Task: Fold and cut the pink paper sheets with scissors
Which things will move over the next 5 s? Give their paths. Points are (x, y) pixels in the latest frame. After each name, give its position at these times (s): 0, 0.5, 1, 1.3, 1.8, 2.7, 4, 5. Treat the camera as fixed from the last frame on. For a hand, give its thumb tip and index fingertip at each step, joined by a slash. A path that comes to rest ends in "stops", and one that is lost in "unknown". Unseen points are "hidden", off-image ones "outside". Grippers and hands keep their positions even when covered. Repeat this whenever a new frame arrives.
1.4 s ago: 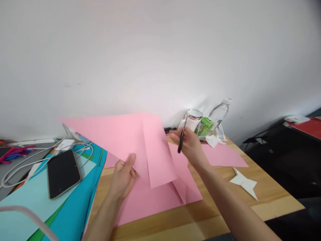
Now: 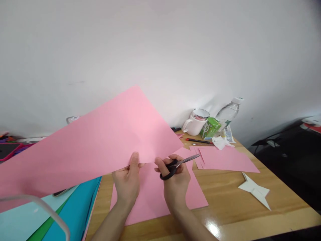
folded pink paper sheet: (113, 137) (104, 110) (110, 113) (119, 115) (121, 113) (121, 112) (121, 113) (123, 114)
black-handled scissors: (177, 165) (158, 176) (155, 168) (157, 169) stops
left hand: (137, 155)/(141, 168) (130, 131)/(129, 135) (136, 135)/(136, 148) (141, 137)/(143, 150) stops
right hand: (157, 159)/(168, 158) (147, 191)/(149, 178) (144, 175)/(147, 170) (144, 175)/(149, 169) (146, 176)/(150, 168) (146, 176)/(150, 167) (146, 174)/(152, 168) (146, 176)/(152, 165)

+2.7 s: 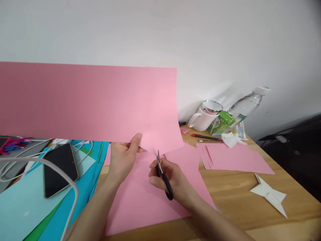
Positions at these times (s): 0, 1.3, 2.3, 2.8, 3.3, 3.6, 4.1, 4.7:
folded pink paper sheet: (115, 104) (116, 106) (119, 107) (119, 107) (118, 107) (118, 107) (118, 107) (122, 111)
right hand: (147, 184)/(152, 171) (148, 182)/(154, 173) (148, 183)/(154, 167) (148, 184)/(154, 168) (150, 182)/(155, 170) stops

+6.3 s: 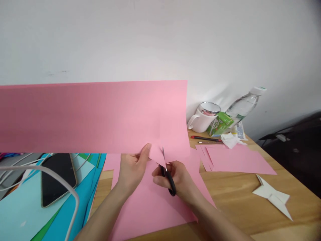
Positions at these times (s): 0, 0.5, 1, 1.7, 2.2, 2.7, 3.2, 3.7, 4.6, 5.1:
folded pink paper sheet: (125, 118) (126, 118) (126, 117) (127, 119) (128, 118) (128, 118) (128, 118) (120, 114) (126, 116) (126, 116)
black-handled scissors: (167, 173) (168, 173) (167, 173) (168, 173) (168, 172) (168, 172) (167, 171) (164, 168) (169, 166) (170, 166)
left hand: (150, 145)/(147, 166) (151, 146)/(149, 164) (150, 145)/(148, 164) (153, 146)/(154, 160) (152, 146)/(154, 161) (153, 146)/(151, 165) (153, 146)/(149, 164) (145, 142)/(145, 155) (150, 144)/(152, 165) (151, 145)/(154, 168)
right hand: (152, 182)/(159, 180) (153, 179)/(166, 180) (155, 177)/(164, 179) (155, 179)/(164, 180) (155, 178)/(167, 180) (153, 176)/(165, 182) (153, 176)/(164, 182) (155, 181)/(154, 167) (158, 171)/(162, 165) (156, 172)/(160, 167)

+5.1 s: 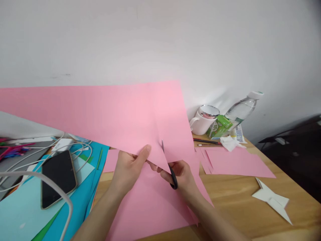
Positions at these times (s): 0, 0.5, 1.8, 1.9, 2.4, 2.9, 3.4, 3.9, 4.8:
folded pink paper sheet: (128, 118) (128, 118) (124, 120) (124, 120) (127, 121) (128, 122) (127, 122) (129, 122) (120, 128)
left hand: (151, 147)/(154, 170) (151, 147)/(154, 169) (151, 148)/(154, 167) (151, 148)/(154, 167) (152, 149)/(155, 163) (153, 149)/(155, 161) (153, 149)/(156, 157) (152, 149)/(154, 156) (146, 143)/(136, 133)
right hand: (156, 174)/(160, 170) (156, 175)/(160, 167) (156, 174)/(161, 165) (155, 175)/(160, 166) (154, 175)/(155, 163) (155, 175)/(158, 170) (156, 175)/(162, 177) (156, 175)/(161, 176) (156, 173)/(157, 165)

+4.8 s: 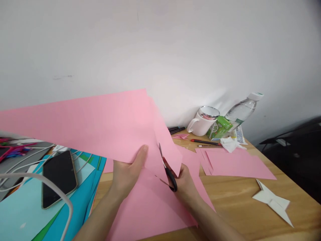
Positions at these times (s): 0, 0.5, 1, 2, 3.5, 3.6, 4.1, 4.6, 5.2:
folded pink paper sheet: (120, 129) (120, 127) (99, 122) (172, 131) (155, 139) (155, 139) (164, 141) (166, 147) (142, 148)
black-handled scissors: (167, 171) (167, 171) (185, 194) (191, 159) (182, 166) (186, 167) (195, 158) (214, 136) (210, 148)
left hand: (146, 144)/(136, 133) (146, 144)/(135, 133) (117, 144)/(114, 129) (91, 179)/(150, 147) (144, 159)/(140, 144) (145, 161)/(141, 145) (93, 153)/(114, 137) (153, 184)/(156, 146) (143, 164)/(130, 139)
right hand: (156, 173)/(157, 165) (157, 174)/(162, 173) (198, 220)/(173, 198) (182, 151)/(181, 149) (170, 158)/(176, 160) (175, 155)/(181, 161) (183, 149)/(189, 150) (193, 155)/(198, 144) (203, 151)/(194, 142)

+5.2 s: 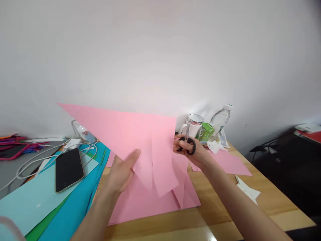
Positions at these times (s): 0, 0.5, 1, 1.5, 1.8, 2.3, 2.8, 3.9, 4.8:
folded pink paper sheet: (139, 139) (136, 138) (131, 138) (128, 140) (129, 142) (130, 145) (131, 147) stops
black-handled scissors: (187, 141) (182, 144) (197, 150) (164, 190) (163, 187) (162, 182) (162, 182) (161, 181) (161, 180)
left hand: (140, 148)/(132, 134) (144, 147)/(136, 138) (137, 145)/(131, 139) (137, 149)/(132, 144) (138, 151)/(137, 151) (139, 154)/(140, 154) (141, 155)/(139, 151) (140, 155)/(137, 151) (141, 157)/(138, 154)
right hand: (181, 141)/(178, 138) (170, 147)/(174, 140) (179, 156)/(179, 146) (154, 209)/(152, 189) (151, 198)/(153, 186) (146, 195)/(150, 180) (147, 195)/(150, 181) (146, 192)/(147, 180) (145, 191)/(147, 176)

